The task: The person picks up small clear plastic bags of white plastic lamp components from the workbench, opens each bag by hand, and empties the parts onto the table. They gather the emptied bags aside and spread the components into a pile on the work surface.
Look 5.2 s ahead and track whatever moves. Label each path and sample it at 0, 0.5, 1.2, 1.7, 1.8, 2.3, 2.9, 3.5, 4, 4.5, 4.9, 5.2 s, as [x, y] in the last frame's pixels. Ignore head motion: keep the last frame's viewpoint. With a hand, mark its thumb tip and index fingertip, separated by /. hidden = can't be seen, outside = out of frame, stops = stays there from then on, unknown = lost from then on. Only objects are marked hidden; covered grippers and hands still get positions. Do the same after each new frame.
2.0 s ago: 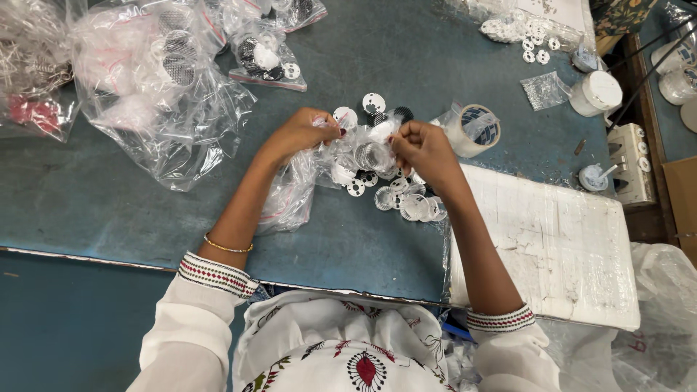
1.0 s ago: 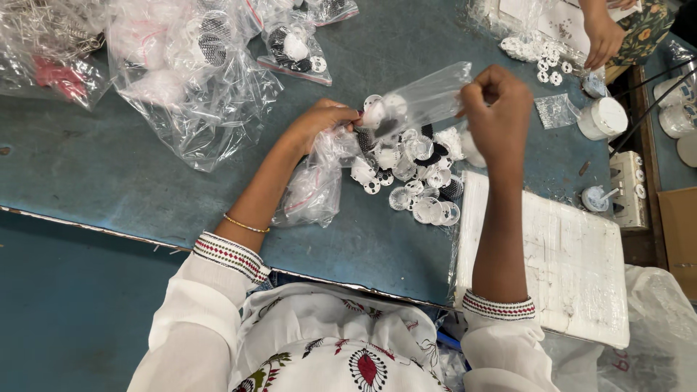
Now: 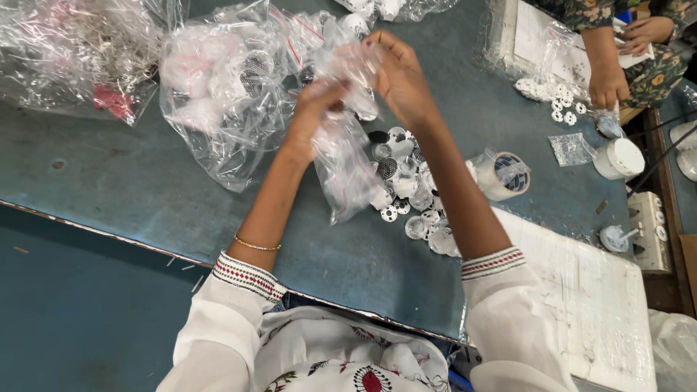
bunch of empty clear plastic bags: [342, 161] [320, 118] [312, 243] [286, 273] [316, 292] [330, 307] [276, 286] [353, 318] [333, 319] [365, 290] [301, 195] [319, 178]
small clear zip bag of lamp parts: hidden hidden [411, 254] [401, 287] [396, 273] [374, 267] [331, 217] [342, 249] [352, 251] [412, 257] [394, 184] [413, 171]
left hand: [340, 84]/[343, 80] [287, 71]/[281, 51] [396, 247]/[401, 216] [371, 295]/[364, 287] [374, 288]/[359, 279] [398, 272]/[382, 269] [324, 247]/[322, 244] [392, 285]/[377, 288] [350, 263]/[350, 272] [387, 239]/[364, 247] [355, 141]/[342, 153] [377, 119]/[371, 131]
right hand: [368, 47]/[364, 46] [326, 74]/[328, 64] [426, 234]/[424, 235] [412, 259]/[406, 268] [426, 245]/[416, 250] [423, 268]/[451, 250] [405, 278]/[404, 265] [397, 275]/[391, 273] [404, 270]/[394, 274] [388, 247]/[363, 241] [445, 215]/[415, 199] [465, 196]/[448, 189]

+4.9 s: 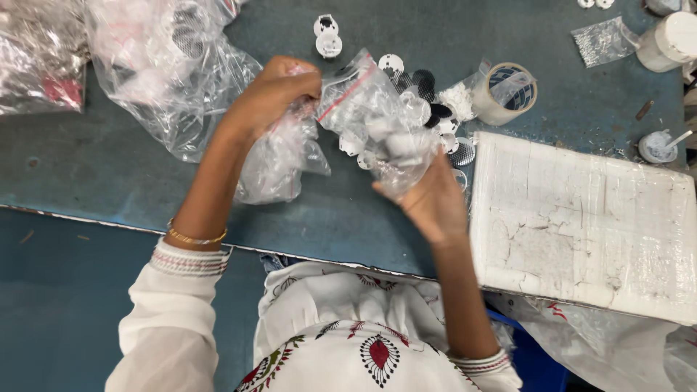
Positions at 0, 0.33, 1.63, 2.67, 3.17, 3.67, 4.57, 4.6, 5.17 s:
bunch of empty clear plastic bags: [278, 155] [305, 133] [325, 143] [328, 128] [311, 75] [275, 77] [236, 128] [235, 126] [259, 164]
small clear zip bag of lamp parts: [379, 125] [404, 107] [439, 75] outside hidden hidden hidden hidden hidden
small clear zip bag of lamp parts: outside outside outside outside outside outside [313, 175] [313, 173] [329, 174]
left hand: [323, 85]/[312, 101] [353, 53]/[351, 69] [366, 79]/[368, 89] [324, 5]/[371, 18] outside outside [274, 108]/[278, 109] [274, 110]/[278, 111] [303, 178]/[306, 175]
right hand: [440, 152]/[405, 139] [464, 125]/[445, 121] [504, 53]/[498, 73] outside outside outside [330, 179]/[336, 169] [329, 177]/[333, 166] [338, 210]/[328, 212]

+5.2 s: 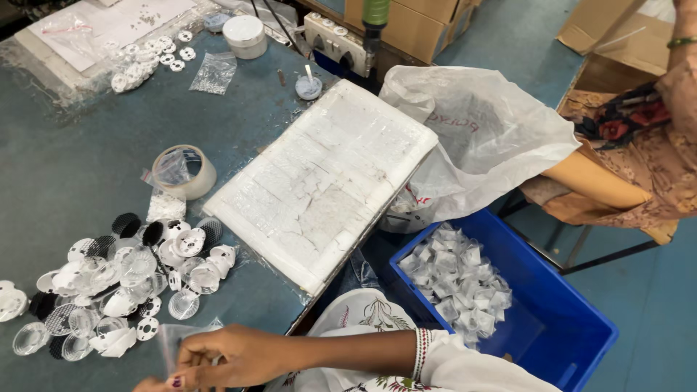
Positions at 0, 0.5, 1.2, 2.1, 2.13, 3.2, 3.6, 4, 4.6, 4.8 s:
bunch of empty clear plastic bags: outside outside outside outside outside outside outside outside [137, 378] [122, 352]
small clear zip bag of lamp parts: [187, 343] [213, 355] [225, 349] [224, 348] [222, 350] [239, 336] [245, 317] [235, 316] [183, 225] [179, 219]
left hand: [189, 363]/[191, 355] [207, 376]/[215, 368] [233, 376]/outside [236, 373]/[233, 378] [239, 372]/[233, 374] [234, 348]/[242, 359] [230, 336]/[236, 343] [188, 352]/[189, 361] [103, 281]/[126, 292] [75, 266]/[99, 274]
right hand: [183, 383]/[193, 386] [190, 388]/[202, 380] [215, 362]/[221, 376] [217, 357]/[224, 361] [216, 357]/[224, 362] [242, 339]/[239, 345] [251, 296]/[250, 310] [255, 268]/[254, 282] [225, 182]/[206, 196] [205, 181]/[204, 194]

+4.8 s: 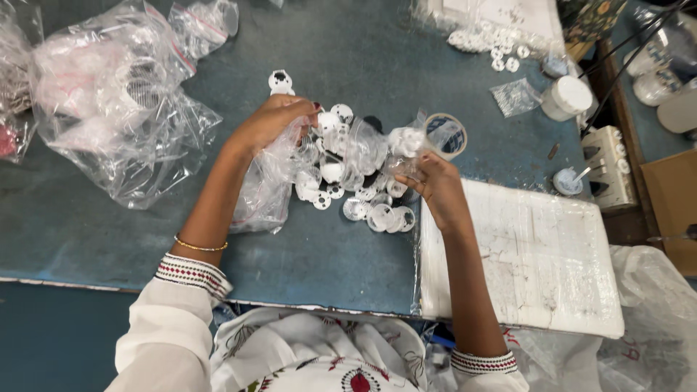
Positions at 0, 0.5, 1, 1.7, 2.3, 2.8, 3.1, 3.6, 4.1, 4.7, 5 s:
bunch of empty clear plastic bags: [270, 180] [275, 183] [280, 180] [281, 182] [298, 154] [249, 104] [240, 119] [250, 198] [228, 251] [239, 285] [246, 294]
small clear zip bag of lamp parts: [381, 150] [378, 132] [371, 112] [410, 84] [279, 45] hidden hidden hidden hidden hidden hidden
small clear zip bag of lamp parts: [194, 33] [194, 33] [194, 33] [194, 33] [194, 33] [212, 31] [263, 33] [359, 243] [352, 256] [332, 268] [330, 273]
left hand: [314, 109]/[314, 126] [305, 102]/[307, 119] [310, 100]/[312, 118] [309, 99]/[314, 114] [268, 58]/[277, 64] [190, 63]/[174, 29] [160, 50]/[176, 34] [341, 192]/[335, 173] [322, 264]/[320, 256] [304, 274]/[310, 273] [319, 287]/[315, 286]
right hand: [425, 150]/[411, 154] [416, 107]/[416, 104] [410, 80]/[409, 78] [448, 44]/[445, 53] [278, 2]/[267, 16] [207, 18]/[206, 22] [280, 4]/[285, 14] [399, 229]/[387, 225] [366, 245]/[359, 242] [343, 276]/[341, 274] [333, 280]/[340, 284]

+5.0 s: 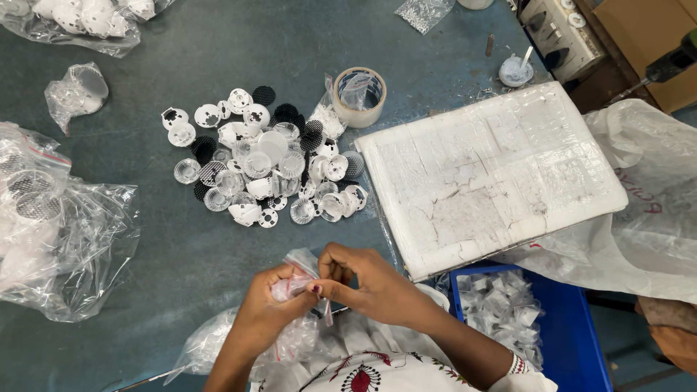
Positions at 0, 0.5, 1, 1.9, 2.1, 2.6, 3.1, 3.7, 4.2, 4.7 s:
bunch of empty clear plastic bags: [248, 332] [266, 323] [248, 304] [210, 230] [212, 226] [220, 223] [229, 223] [236, 216] [246, 206] [248, 181]
small clear zip bag of lamp parts: [310, 281] [317, 270] [326, 256] [311, 146] [314, 135] [318, 140] [318, 108] [323, 79] [221, 125] hidden
left hand: [316, 292]/[313, 292] [319, 281]/[326, 284] [282, 267]/[284, 276] [203, 153]/[206, 165] [191, 154]/[202, 167] [208, 153]/[215, 161] [220, 152]/[225, 154] [226, 147]/[240, 139] [205, 129]/[216, 116] [189, 139]/[189, 133]
right hand: [313, 287]/[326, 286] [325, 269]/[329, 279] [361, 253]/[368, 264] [372, 136]/[350, 135] [353, 114]/[342, 127] [346, 107]/[345, 116] [336, 62]/[329, 59] [352, 11]/[349, 18] [202, 84]/[194, 86] [104, 103]/[46, 64]

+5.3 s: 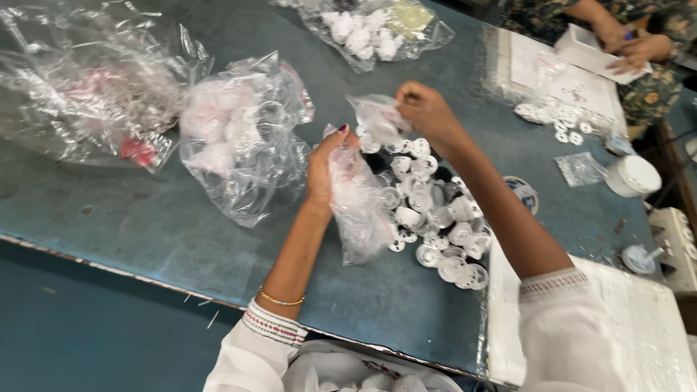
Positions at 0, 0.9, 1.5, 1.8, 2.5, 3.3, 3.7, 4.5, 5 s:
bunch of empty clear plastic bags: [357, 201] [308, 264] [353, 332] [345, 333] [343, 333] [346, 327] [336, 283] [313, 207] [319, 209]
small clear zip bag of lamp parts: [379, 117] [414, 316] [424, 293] [426, 290] [419, 294] [407, 310] [421, 260] [387, 179] [396, 167]
left hand: [339, 133]/[347, 144] [393, 299]/[387, 289] [404, 303]/[406, 305] [406, 304]/[409, 304] [398, 304]/[400, 308] [382, 290]/[382, 298] [400, 264]/[381, 266] [359, 159]/[365, 161] [359, 162]/[364, 165]
right hand: [393, 105]/[396, 103] [413, 294]/[404, 296] [418, 312]/[414, 311] [421, 314]/[416, 306] [420, 301]/[411, 303] [433, 317]/[429, 329] [431, 287]/[418, 265] [411, 180]/[408, 168] [414, 180]/[421, 173]

